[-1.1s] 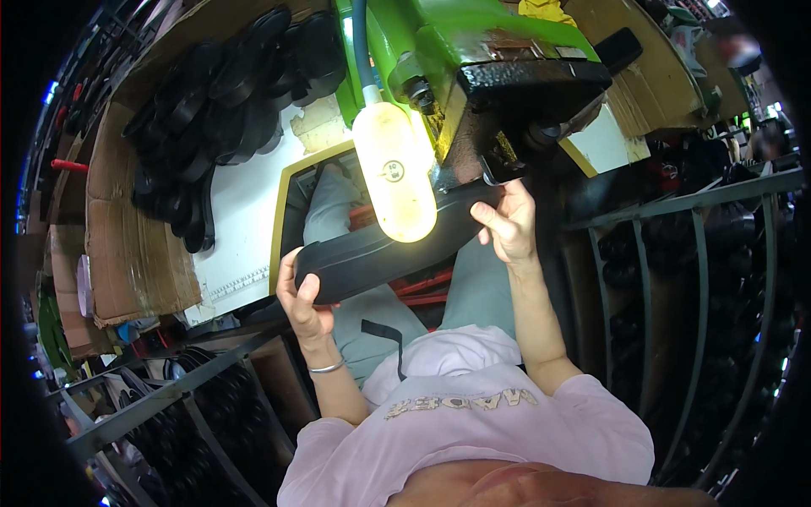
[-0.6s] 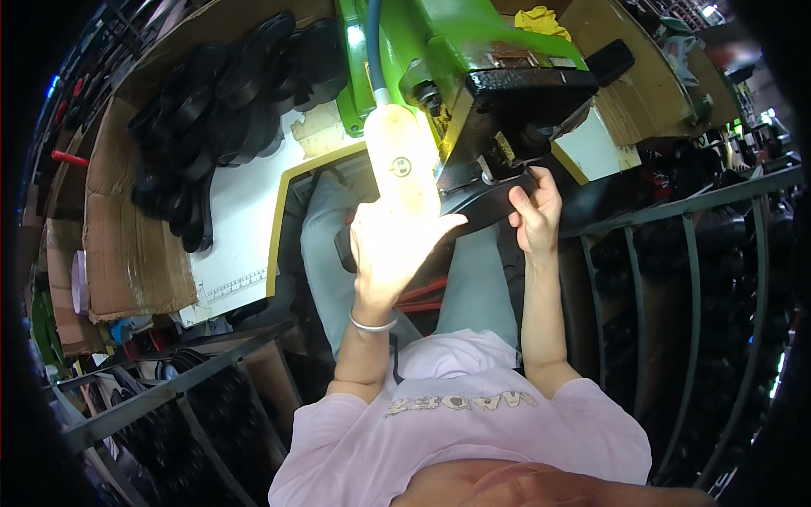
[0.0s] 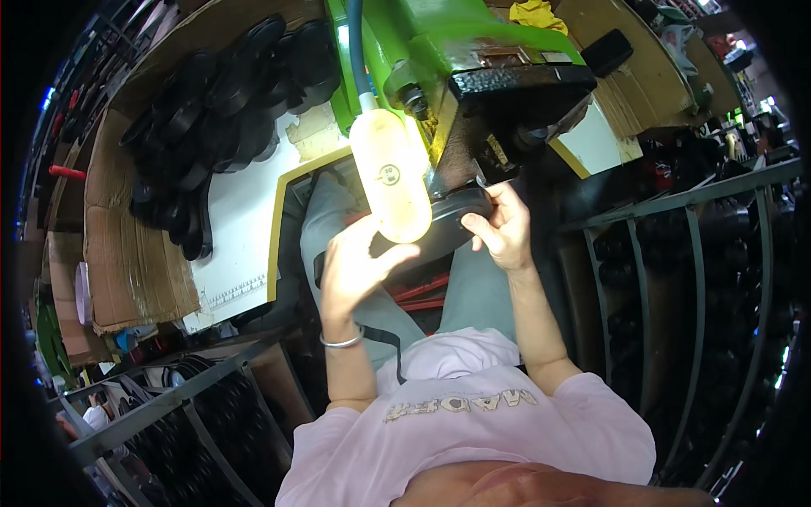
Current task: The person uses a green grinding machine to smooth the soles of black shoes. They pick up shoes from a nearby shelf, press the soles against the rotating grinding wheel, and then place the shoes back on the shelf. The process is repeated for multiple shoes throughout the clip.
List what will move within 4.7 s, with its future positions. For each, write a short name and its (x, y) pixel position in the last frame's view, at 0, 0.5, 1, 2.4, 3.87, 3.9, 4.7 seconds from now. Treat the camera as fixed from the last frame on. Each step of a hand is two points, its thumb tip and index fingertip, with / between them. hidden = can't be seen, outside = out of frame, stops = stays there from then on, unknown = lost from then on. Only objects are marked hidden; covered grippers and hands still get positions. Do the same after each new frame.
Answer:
black shoe sole: (412, 245) (415, 243) (414, 248) (470, 235) (477, 215) (477, 214) (469, 216)
left hand: (413, 243)/(393, 228) (416, 222)/(400, 215) (399, 246)/(394, 236) (442, 226)/(430, 211) (417, 239)/(410, 228) (415, 241)/(408, 229) (416, 234)/(406, 229)
right hand: (463, 218)/(475, 198) (470, 204)/(476, 189) (440, 220)/(453, 202) (510, 275)/(511, 252) (545, 193)/(553, 154) (543, 195)/(553, 154) (523, 193)/(532, 143)

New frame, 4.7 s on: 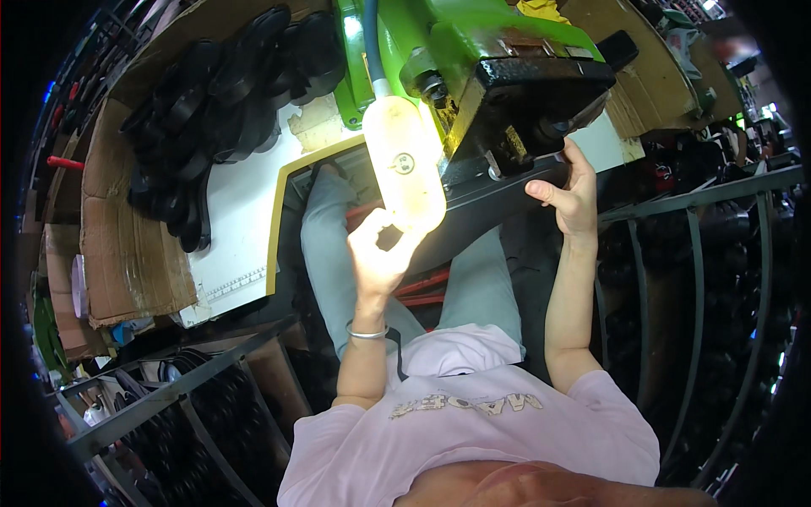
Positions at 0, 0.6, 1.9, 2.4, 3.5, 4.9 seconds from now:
black shoe sole: (474, 210) (477, 200) (436, 234) (425, 235) (434, 248) (504, 59)
left hand: (419, 228)/(410, 223) (454, 212)/(432, 206) (403, 226)/(403, 226) (405, 207)/(396, 204) (383, 218)/(391, 223) (499, 252)/(497, 249)
right hand: (529, 188)/(538, 139) (527, 186)/(542, 134) (465, 239)/(497, 177) (467, 224)/(495, 169) (465, 252)/(499, 192) (518, 127)/(525, 114)

